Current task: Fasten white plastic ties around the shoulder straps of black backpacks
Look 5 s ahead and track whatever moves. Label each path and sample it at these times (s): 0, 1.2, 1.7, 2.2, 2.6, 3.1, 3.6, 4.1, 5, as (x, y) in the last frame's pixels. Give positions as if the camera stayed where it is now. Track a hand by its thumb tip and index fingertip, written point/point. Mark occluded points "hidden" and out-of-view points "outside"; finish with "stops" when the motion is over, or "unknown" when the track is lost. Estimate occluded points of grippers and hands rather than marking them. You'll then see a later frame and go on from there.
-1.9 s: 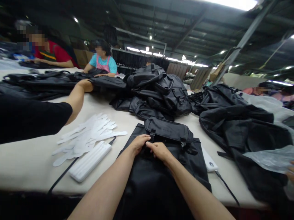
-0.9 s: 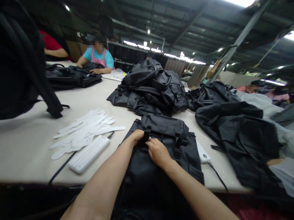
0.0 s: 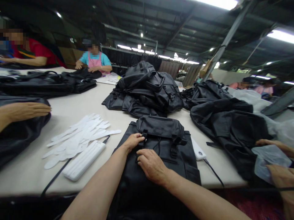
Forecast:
left hand: (146, 138)/(145, 139) (165, 136)/(164, 134) (177, 138)/(175, 143) (178, 148)/(174, 150) (177, 147)/(172, 150) (176, 147)/(172, 148) (177, 147)/(172, 148) (175, 147)/(171, 149) (175, 144)/(171, 149)
right hand: (138, 165)/(136, 164) (188, 145)/(185, 145) (177, 144)/(184, 149) (195, 149)/(191, 148) (176, 159)/(175, 160) (177, 158)/(175, 158) (177, 158)/(171, 158) (177, 168)/(177, 169) (185, 218)/(175, 215)

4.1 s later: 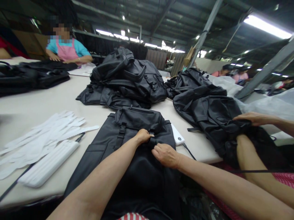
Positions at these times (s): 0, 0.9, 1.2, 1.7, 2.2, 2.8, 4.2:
black backpack with buckled flap: (133, 156) (133, 157) (134, 158) (133, 158) (126, 157) (129, 161) (127, 159)
left hand: (155, 137)/(151, 139) (153, 134)/(151, 139) (122, 134)/(121, 134) (116, 147)/(119, 142) (125, 145)/(127, 154) (124, 181)/(126, 189) (104, 192)/(113, 219)
right hand: (154, 157)/(155, 158) (150, 204)/(140, 203) (159, 145)/(156, 142) (139, 136)/(134, 130) (110, 199)/(101, 195) (119, 184)/(109, 177) (130, 133)/(125, 125)

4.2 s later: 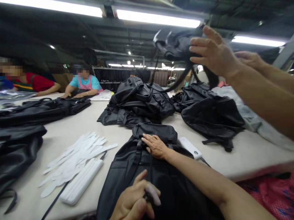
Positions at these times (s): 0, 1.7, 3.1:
right hand: (147, 148)/(142, 141) (155, 151)/(152, 150) (155, 152)/(152, 151)

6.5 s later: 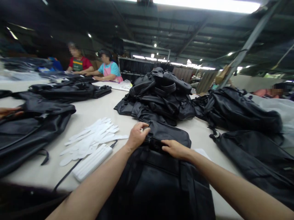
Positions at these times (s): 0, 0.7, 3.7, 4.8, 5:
black backpack with buckled flap: (158, 175) (154, 173) (158, 163) (163, 160) (164, 160)
left hand: (149, 130)/(149, 128) (140, 142)/(140, 141) (137, 128)/(136, 128) (174, 138)/(168, 141) (179, 141)/(173, 144)
right hand: (163, 146)/(160, 143) (150, 142)/(151, 145) (162, 146)/(159, 143) (191, 139)/(186, 134) (186, 147)/(182, 144)

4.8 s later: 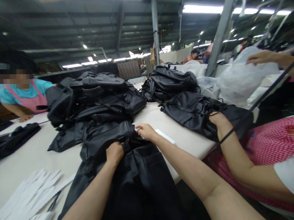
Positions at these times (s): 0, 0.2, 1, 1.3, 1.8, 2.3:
black backpack with buckled flap: (120, 175) (123, 173) (122, 172) (121, 176) (116, 192) (107, 219)
left hand: (125, 143)/(124, 148) (131, 142)/(128, 148) (132, 145)/(132, 144) (125, 164)/(122, 152) (105, 187)/(106, 169) outside/(87, 218)
right hand: (139, 133)/(134, 131) (140, 142)/(137, 141) (137, 138)/(138, 140) (138, 133)/(138, 134) (131, 150)/(130, 140) (129, 201)/(123, 178)

